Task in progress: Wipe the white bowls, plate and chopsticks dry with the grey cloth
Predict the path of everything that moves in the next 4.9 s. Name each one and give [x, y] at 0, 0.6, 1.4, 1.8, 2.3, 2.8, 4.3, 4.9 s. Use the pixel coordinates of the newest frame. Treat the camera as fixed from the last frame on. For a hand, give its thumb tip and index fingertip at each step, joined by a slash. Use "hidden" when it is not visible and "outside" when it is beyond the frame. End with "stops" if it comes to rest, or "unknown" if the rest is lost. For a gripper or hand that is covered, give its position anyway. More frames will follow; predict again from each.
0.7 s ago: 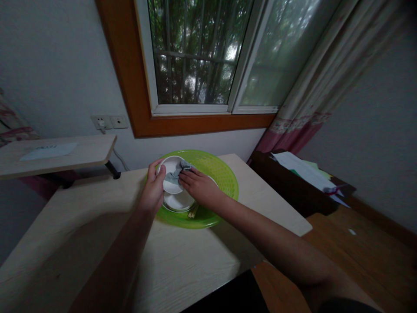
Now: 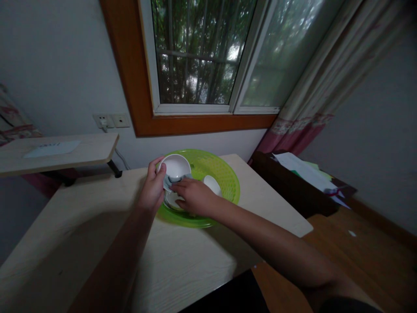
white bowl: [175, 172] [175, 174] [174, 177] [177, 180] [179, 177] [179, 176] [178, 176] [175, 175]
grey cloth: [174, 181] [180, 169] [179, 178] [181, 176] [176, 180] [178, 170] [174, 182] [179, 174]
left hand: [166, 163]/[163, 159] [170, 165]/[168, 159] [168, 168]/[166, 160] [173, 168]/[168, 164] [171, 166]/[166, 163] stops
right hand: [178, 201]/[170, 190] [185, 185]/[180, 176] [184, 190]/[182, 189] [186, 191]/[183, 189] [167, 217]/[161, 180] [169, 200]/[178, 177] [178, 197]/[167, 188] [186, 190]/[180, 183]

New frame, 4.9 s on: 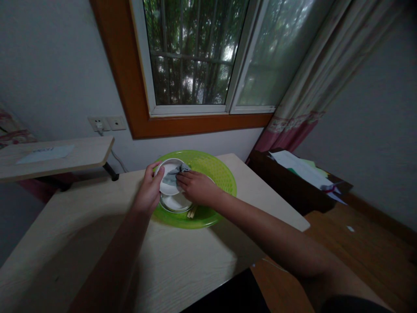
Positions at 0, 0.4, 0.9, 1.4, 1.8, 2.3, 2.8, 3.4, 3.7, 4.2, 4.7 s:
grey cloth: [176, 176] [169, 183] [173, 180] [171, 181] [171, 179] [168, 181] [176, 170] [173, 180] [173, 172] [171, 184] [174, 174]
right hand: [182, 192]/[177, 184] [174, 202]/[166, 190] [180, 191]/[177, 189] [173, 197]/[174, 192] [174, 196]/[172, 189] [167, 211]/[162, 189] [169, 200]/[175, 178] [168, 210]/[163, 187] [170, 201]/[172, 177] [170, 207]/[166, 192] [168, 201]/[173, 179]

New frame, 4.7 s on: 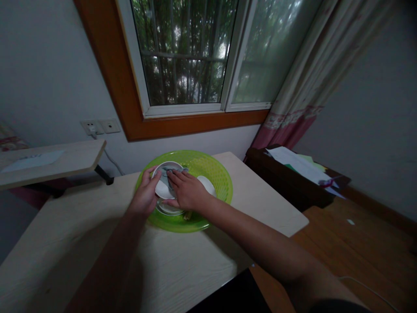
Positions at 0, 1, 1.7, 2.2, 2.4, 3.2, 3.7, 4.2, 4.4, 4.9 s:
grey cloth: [169, 176] [163, 187] [168, 182] [163, 187] [160, 186] [166, 186] [160, 187] [170, 181] [164, 188] [167, 181]
right hand: [163, 204]/[168, 180] [171, 200]/[169, 194] [172, 195]/[174, 195] [170, 199]/[170, 196] [166, 200]/[164, 195] [173, 200]/[170, 197] [170, 196]/[167, 195] [177, 194]/[176, 193] [171, 201]/[163, 194] [176, 193]/[168, 187]

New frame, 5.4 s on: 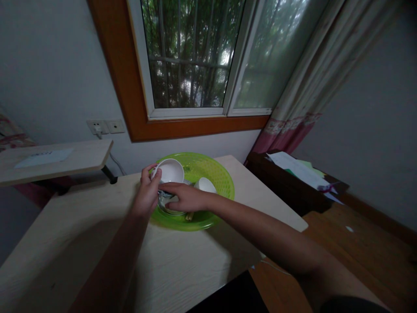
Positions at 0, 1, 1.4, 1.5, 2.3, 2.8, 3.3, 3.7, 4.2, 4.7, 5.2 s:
white bowl: [169, 177] [169, 175] [171, 178] [171, 178] [172, 178] [171, 176] [169, 185] [169, 189] [174, 179] [171, 180] [174, 177]
grey cloth: [164, 191] [161, 189] [167, 176] [168, 174] [166, 177] [170, 181] [175, 185] [175, 185] [164, 187] [172, 183] [165, 184]
left hand: [160, 169]/[155, 165] [160, 169]/[157, 165] [161, 169]/[162, 166] [161, 169]/[162, 167] [161, 170]/[161, 168] [160, 168]/[159, 168] [166, 178]/[164, 167] [167, 175]/[170, 169] [164, 169]/[165, 163] stops
right hand: [167, 207]/[155, 190] [166, 206]/[156, 188] [168, 205]/[165, 178] [171, 203]/[169, 177] [165, 201]/[164, 177] [172, 195]/[174, 195] [183, 194]/[186, 194] [184, 195]/[183, 194] [165, 209]/[159, 191] [179, 196]/[177, 194] [174, 196]/[164, 190]

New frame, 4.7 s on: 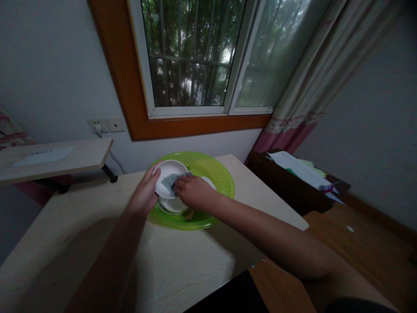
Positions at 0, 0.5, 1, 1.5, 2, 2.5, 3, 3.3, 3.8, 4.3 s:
grey cloth: [172, 182] [165, 183] [173, 183] [164, 187] [172, 180] [168, 184] [172, 181] [163, 186] [177, 174] [163, 188]
right hand: [179, 195]/[177, 193] [174, 195]/[164, 189] [180, 195]/[177, 195] [170, 205]/[159, 189] [178, 191]/[177, 190] [175, 196]/[173, 194] [180, 192]/[181, 192] [170, 204]/[158, 191] [183, 188]/[179, 184] [167, 202]/[158, 188]

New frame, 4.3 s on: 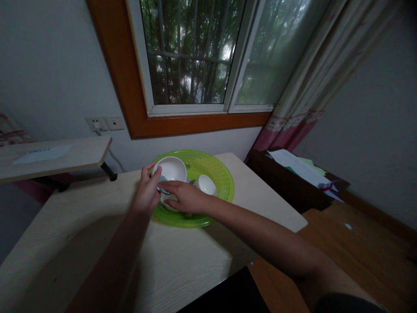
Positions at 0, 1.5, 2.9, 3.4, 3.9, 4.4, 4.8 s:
grey cloth: [163, 186] [172, 181] [163, 187] [171, 173] [164, 187] [176, 181] [164, 191]
left hand: [162, 167]/[157, 164] [164, 171]/[163, 162] stops
right hand: [167, 200]/[157, 186] [179, 192]/[179, 191] [166, 205]/[153, 179] [174, 201]/[172, 177] [171, 196]/[161, 187] [181, 193]/[182, 193] [165, 209]/[155, 183]

